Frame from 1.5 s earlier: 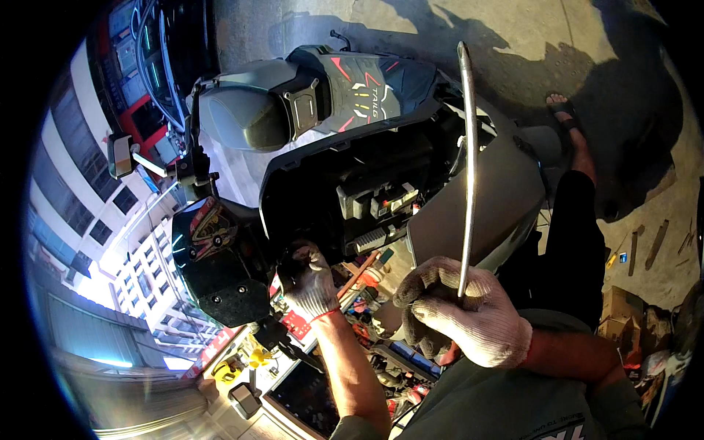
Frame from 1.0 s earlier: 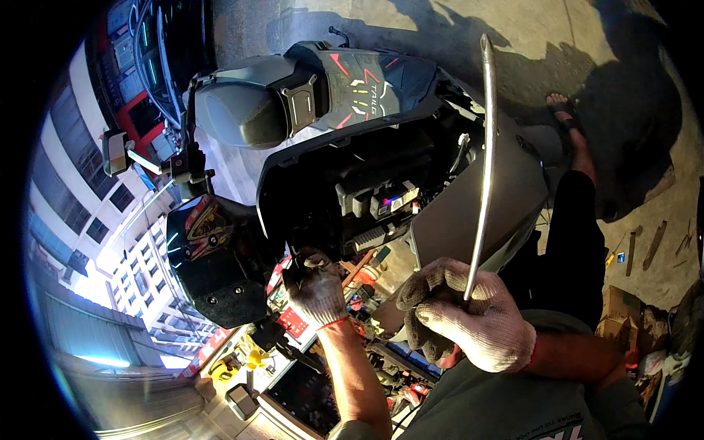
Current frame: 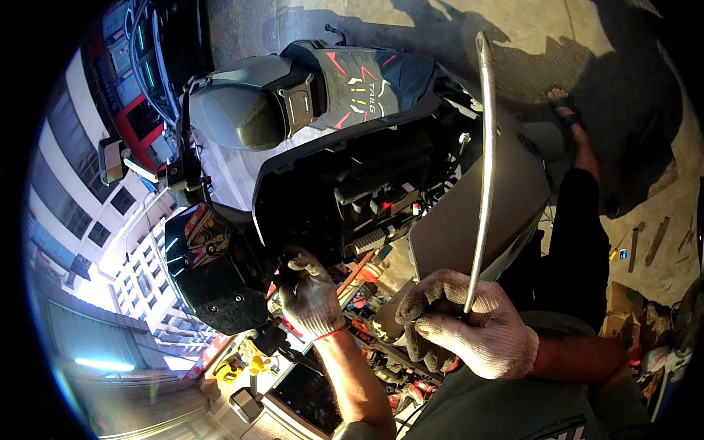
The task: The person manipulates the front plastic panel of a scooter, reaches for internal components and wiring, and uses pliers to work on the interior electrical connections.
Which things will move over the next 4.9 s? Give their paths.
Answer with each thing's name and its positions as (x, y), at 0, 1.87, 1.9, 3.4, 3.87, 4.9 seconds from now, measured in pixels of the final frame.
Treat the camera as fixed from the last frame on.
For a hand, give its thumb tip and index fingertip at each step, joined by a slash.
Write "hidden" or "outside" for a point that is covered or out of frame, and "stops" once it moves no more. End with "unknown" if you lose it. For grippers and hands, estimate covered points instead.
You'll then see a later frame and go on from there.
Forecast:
long screwdriver with red handle: (484, 225) (494, 234) (494, 233) (500, 228) (359, 328) (343, 281)
left hand: (275, 279)/(279, 261) (288, 280)/(289, 256) (289, 280)/(290, 256) (284, 269)/(282, 251) (303, 247)/(296, 234) (306, 243)/(289, 226)
right hand: (420, 325)/(404, 307) (425, 313)/(409, 303) (425, 313)/(409, 302) (436, 296)/(419, 284) (350, 317)/(346, 316) (327, 267)/(333, 265)

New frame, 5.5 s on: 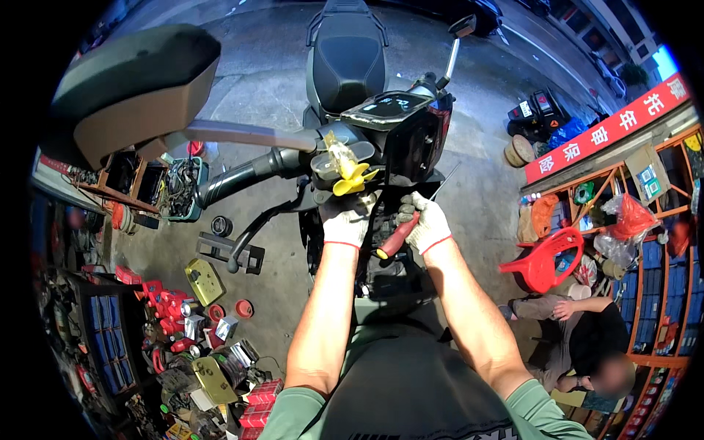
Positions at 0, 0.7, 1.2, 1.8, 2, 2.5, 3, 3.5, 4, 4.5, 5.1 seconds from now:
long screwdriver with red handle: (416, 218) (413, 216) (418, 213) (424, 207) (422, 210) (438, 214) (426, 200) (418, 204) (418, 216) (419, 217) (424, 219)
left hand: (332, 181)/(348, 167) (340, 188)/(346, 181) (327, 181)/(342, 172) (347, 172)/(353, 164) (362, 174)/(366, 166) (358, 175)/(369, 169) (357, 181)/(369, 173) (365, 182)/(374, 175) (373, 187)/(381, 180) (373, 189)/(379, 183) (381, 188)/(381, 181)
right hand: (414, 193)/(410, 198) (409, 195)/(406, 201) (414, 192)/(409, 199) (419, 189)/(415, 184) (420, 187)/(418, 190) (430, 194)/(423, 194) (425, 173)/(418, 188) (415, 172)/(415, 187) (418, 172)/(419, 184) stops

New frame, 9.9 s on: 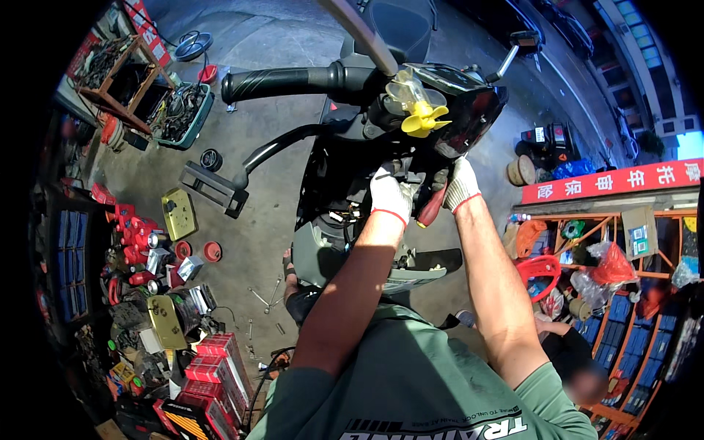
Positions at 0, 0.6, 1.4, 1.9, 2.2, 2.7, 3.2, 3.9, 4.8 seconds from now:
left hand: (395, 160)/(402, 153) (386, 177)/(396, 170) (394, 188)/(396, 181) (392, 188)/(396, 181) (396, 181)/(403, 174) (414, 164)/(415, 156) (411, 158)/(407, 150) (400, 152)/(394, 141) (403, 152)/(404, 143)

